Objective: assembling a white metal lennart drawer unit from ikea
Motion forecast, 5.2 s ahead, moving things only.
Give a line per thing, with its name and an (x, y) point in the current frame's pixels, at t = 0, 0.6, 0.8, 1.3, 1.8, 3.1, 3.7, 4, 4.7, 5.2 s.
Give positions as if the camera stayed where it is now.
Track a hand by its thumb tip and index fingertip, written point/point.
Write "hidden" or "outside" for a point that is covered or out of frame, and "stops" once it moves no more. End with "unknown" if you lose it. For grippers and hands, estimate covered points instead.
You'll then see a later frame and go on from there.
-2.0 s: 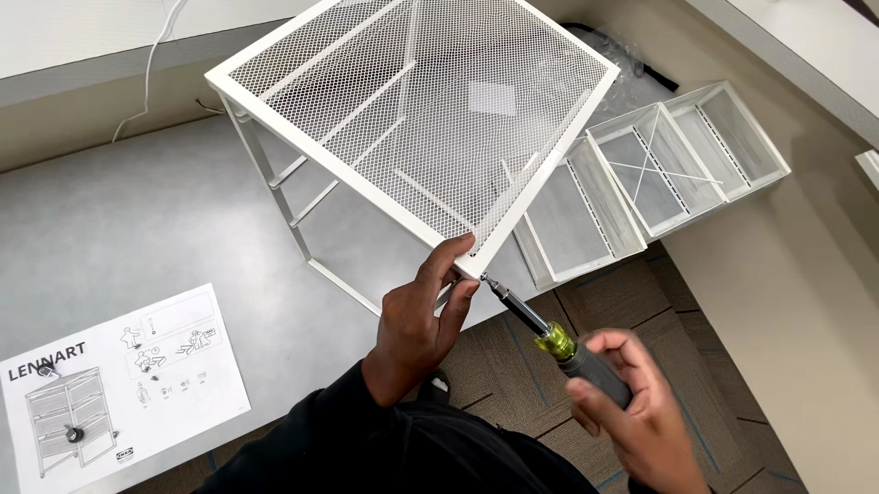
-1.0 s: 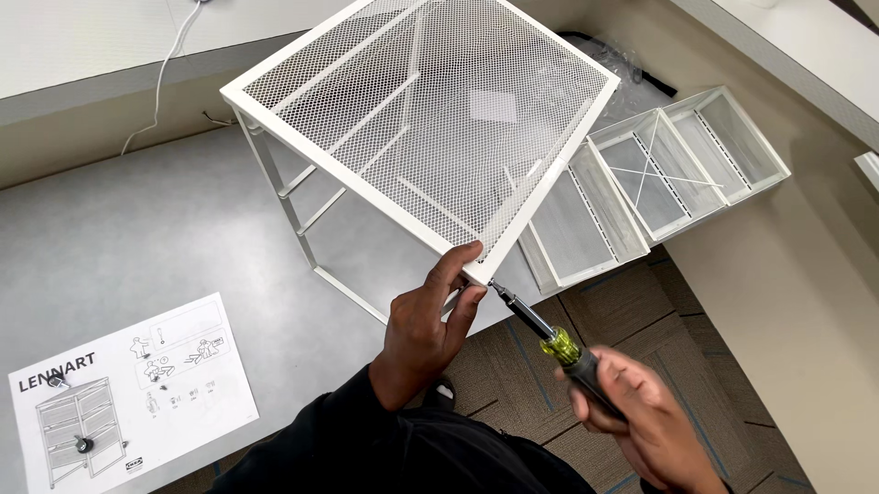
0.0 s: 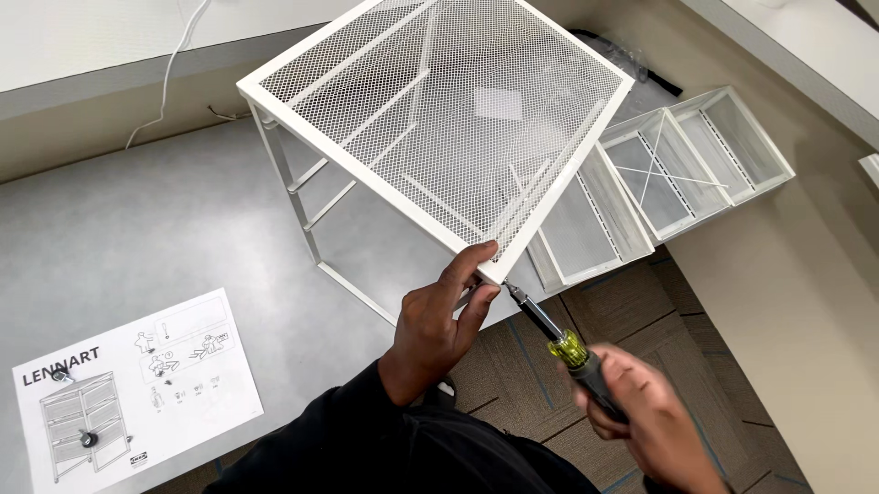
white metal drawer unit frame with mesh top: (423, 151) (421, 150) (419, 148) (417, 147) (417, 148) (413, 155) (307, 177) (290, 184) (253, 185) (245, 236)
screwdriver with black and yellow-green handle: (571, 351) (572, 345) (556, 357) (553, 356) (552, 355) (515, 369) (510, 355) (514, 324) (528, 326) (498, 316)
left hand: (494, 289)/(488, 251) (484, 289)/(477, 251) (481, 291)/(475, 254) (481, 293)/(473, 254) (480, 295)/(473, 256) (462, 304)/(458, 266) (62, 293)/(67, 293) (419, 319)/(401, 287) (280, 349)/(310, 363) outside/(20, 320)
right hand: (604, 359)/(561, 364) (587, 376)/(582, 359) (542, 416)/(561, 350) (546, 399)/(573, 354) (539, 407)/(574, 354) (542, 394)/(501, 354) (514, 379)/(503, 378) (522, 337)/(509, 345) (524, 317)/(509, 334) (506, 300)/(481, 313)

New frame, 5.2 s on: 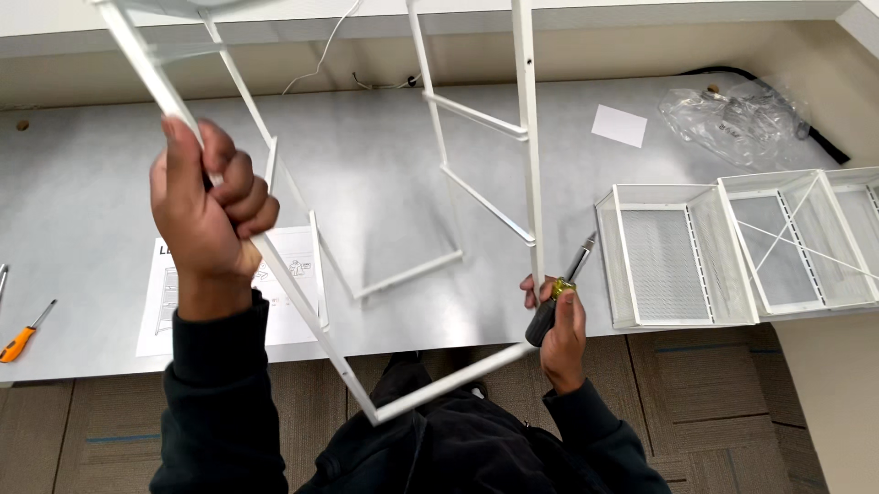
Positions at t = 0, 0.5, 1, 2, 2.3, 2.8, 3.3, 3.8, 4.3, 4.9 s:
white metal drawer unit frame with mesh top: (364, 165) (422, 173) (449, 177) (453, 157) stops
screwdriver with black and yellow-green handle: (562, 290) (571, 273) (568, 229) (506, 212) (342, 307) (298, 299) (266, 282) stops
small black caster wheel: (191, 312) (191, 312) (191, 312) (191, 312) (191, 312) (191, 312) (191, 312) (185, 305) (251, 279) (372, 318)
left hand: (166, 116)/(215, 170) (314, 72)/(318, 53) (385, 158)/(352, 125) (365, 298)/(362, 276) (353, 328)/(363, 296) (315, 302)/(305, 299) (285, 293)/(275, 285) (215, 319)/(207, 313) (289, 291)/(287, 276) (392, 323)/(390, 311)
right hand: (571, 291)/(543, 300) (583, 271)/(555, 286) (578, 224)/(551, 242) (510, 215)/(488, 232) (350, 307)/(343, 314) (325, 331)/(326, 325) (327, 345)/(329, 343) (322, 349)/(326, 345) (348, 335)/(343, 334) (403, 318)/(395, 315)

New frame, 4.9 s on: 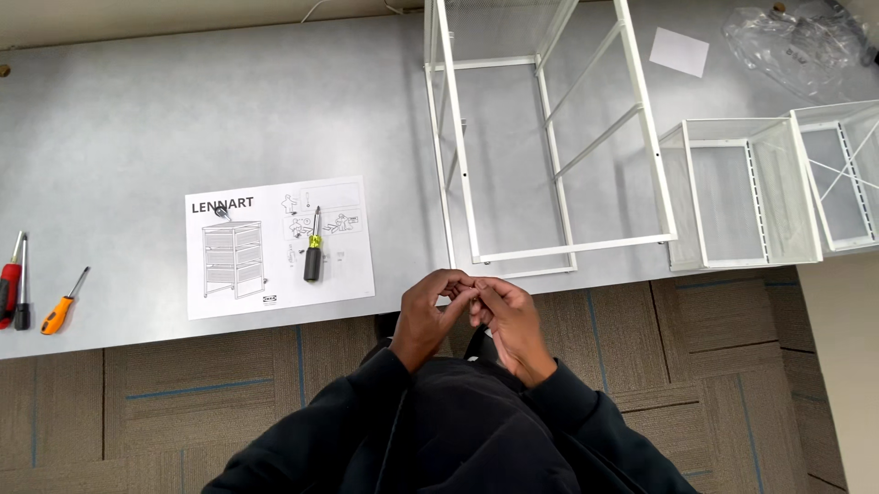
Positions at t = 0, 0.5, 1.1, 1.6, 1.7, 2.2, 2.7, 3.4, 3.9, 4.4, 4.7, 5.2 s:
small black caster wheel: (467, 290) (485, 294) (479, 285) (472, 280) (472, 278) (474, 276) (475, 276) (480, 283) (479, 284) (479, 281) (480, 268) (473, 257)
left hand: (477, 291)/(473, 279) (473, 297)/(480, 282) (489, 300)/(474, 277) (469, 293)/(466, 274) (470, 292)/(466, 275) (478, 285)/(470, 275) (479, 280)/(468, 275) (479, 280)/(473, 285) (478, 283)/(472, 286) (479, 280)/(473, 284) (484, 270)/(474, 274) (479, 260)/(468, 265)
right hand: (479, 284)/(467, 280) (487, 283)/(476, 271) (482, 278)/(471, 260) (478, 273)/(468, 263) (478, 273)/(465, 264) (480, 274)/(461, 270) (478, 264)/(466, 260) (480, 269)/(470, 279) (476, 271)/(462, 278) (476, 270)/(462, 274) (513, 238)/(489, 237) (510, 224)/(487, 228)

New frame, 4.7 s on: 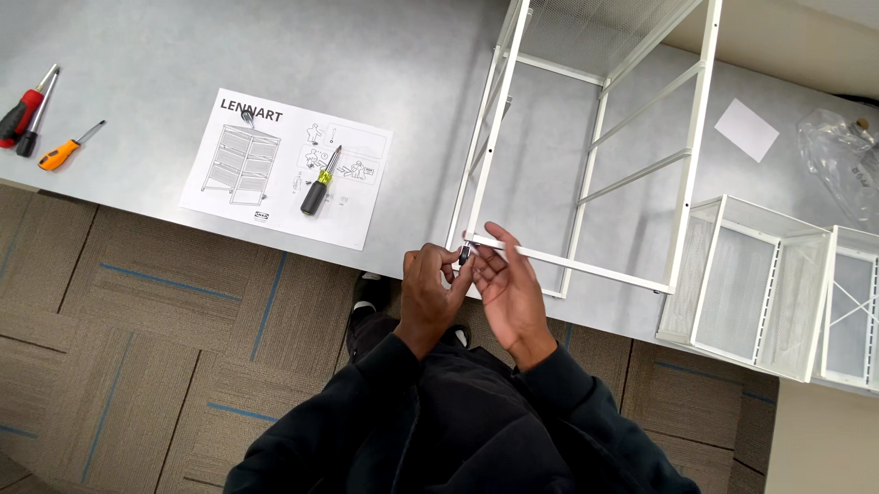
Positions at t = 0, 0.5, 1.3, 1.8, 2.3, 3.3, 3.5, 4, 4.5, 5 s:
small black caster wheel: (247, 115) (247, 115) (247, 115) (247, 115) (247, 115) (247, 115) (247, 115) (249, 113) (309, 120) (571, 368)
left hand: (468, 262)/(457, 261) (466, 249)/(454, 250) (470, 264)/(487, 225) (474, 267)/(489, 227) (473, 263)/(488, 229) (357, 214)/(359, 194) (291, 172)/(286, 157) (265, 132)/(268, 127) (320, 135)/(329, 135) (558, 371)/(566, 373)
right hand: (507, 240)/(485, 231) (510, 226)/(487, 223) (511, 230)/(492, 227) (473, 240)/(454, 239) (476, 242)/(465, 239) (499, 272)/(483, 277) (490, 278)/(480, 278) (464, 293)/(451, 293) (425, 286)/(405, 303) (560, 370)/(531, 360)

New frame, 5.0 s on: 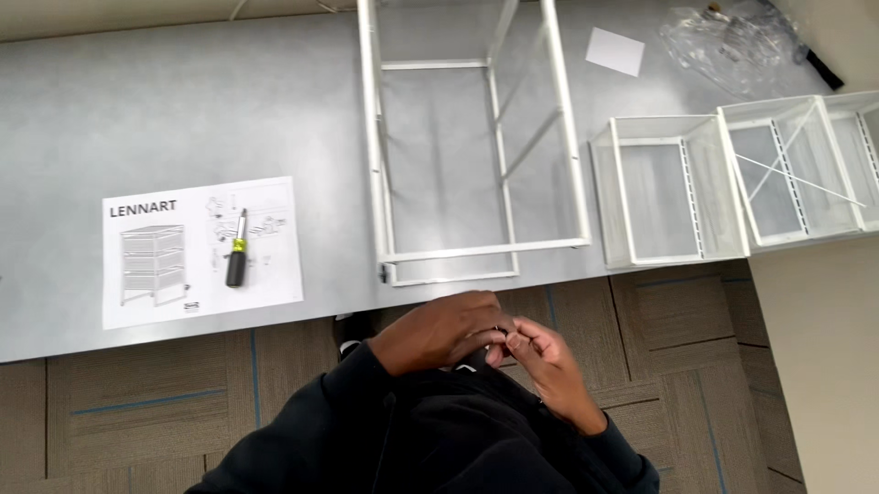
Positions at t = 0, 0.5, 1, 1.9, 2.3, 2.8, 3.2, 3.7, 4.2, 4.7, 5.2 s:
white metal drawer unit frame with mesh top: (464, 110) (464, 110) (464, 110) (464, 110) (464, 110) (464, 110) (464, 110) (472, 112) (447, 131) (411, 126) (385, 123)
small black caster wheel: (503, 331) (581, 295) (595, 270) (595, 252) (599, 247) (569, 264) stops
white X-shaped cross brace: (772, 167) (772, 167) (772, 167) (772, 167) (772, 167) (772, 167) (772, 167) (772, 167) (772, 167) (772, 167) (759, 210)
left hand: (502, 336)/(514, 334) (573, 300)/(578, 267) (573, 275)/(560, 230) (575, 257)/(563, 229) (576, 251)/(563, 223) (521, 283)/(513, 249) (399, 324)/(406, 306) (348, 309)/(361, 302) (357, 258)/(358, 223) (341, 196)/(339, 174) (281, 220)/(276, 192)
right hand: (510, 333)/(485, 333) (569, 289)/(551, 282) (567, 253)/(559, 255) (574, 245)/(562, 244) (575, 239)/(564, 239) (587, 256)/(547, 260) (462, 288)/(450, 294) (461, 246)/(446, 253) (442, 295)/(424, 297) (675, 253)/(661, 254) (729, 234)/(745, 244)

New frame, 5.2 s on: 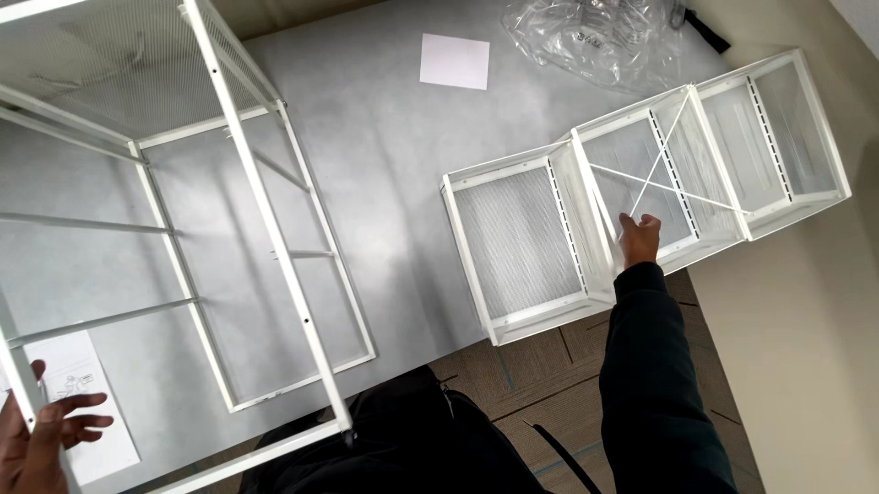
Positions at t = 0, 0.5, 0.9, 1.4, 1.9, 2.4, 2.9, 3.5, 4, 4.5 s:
white metal drawer unit frame with mesh top: (172, 220) (156, 229) (166, 263) (153, 342) (161, 314) stops
white X-shaped cross brace: (647, 182) (725, 175) (539, 170) (99, 312) (148, 291) (140, 293) (138, 297) (166, 269) (157, 285) (157, 285)
left hand: (51, 404)/(41, 361) (83, 412)/(52, 366) (89, 438)/(50, 384) outside/(62, 441) (103, 395)/(121, 368) (98, 406)/(112, 378) (96, 410)/(111, 379) outside (70, 440)/(29, 435) (104, 405)/(70, 405)
right hand: (623, 213)/(642, 215) (689, 202)/(695, 183) (543, 220)/(536, 187) (173, 317)/(169, 322) (221, 277)/(210, 274) (214, 285)/(209, 278) (212, 286)/(212, 276) (215, 281)/(217, 260) (230, 316)/(224, 278) (244, 389)/(236, 358)

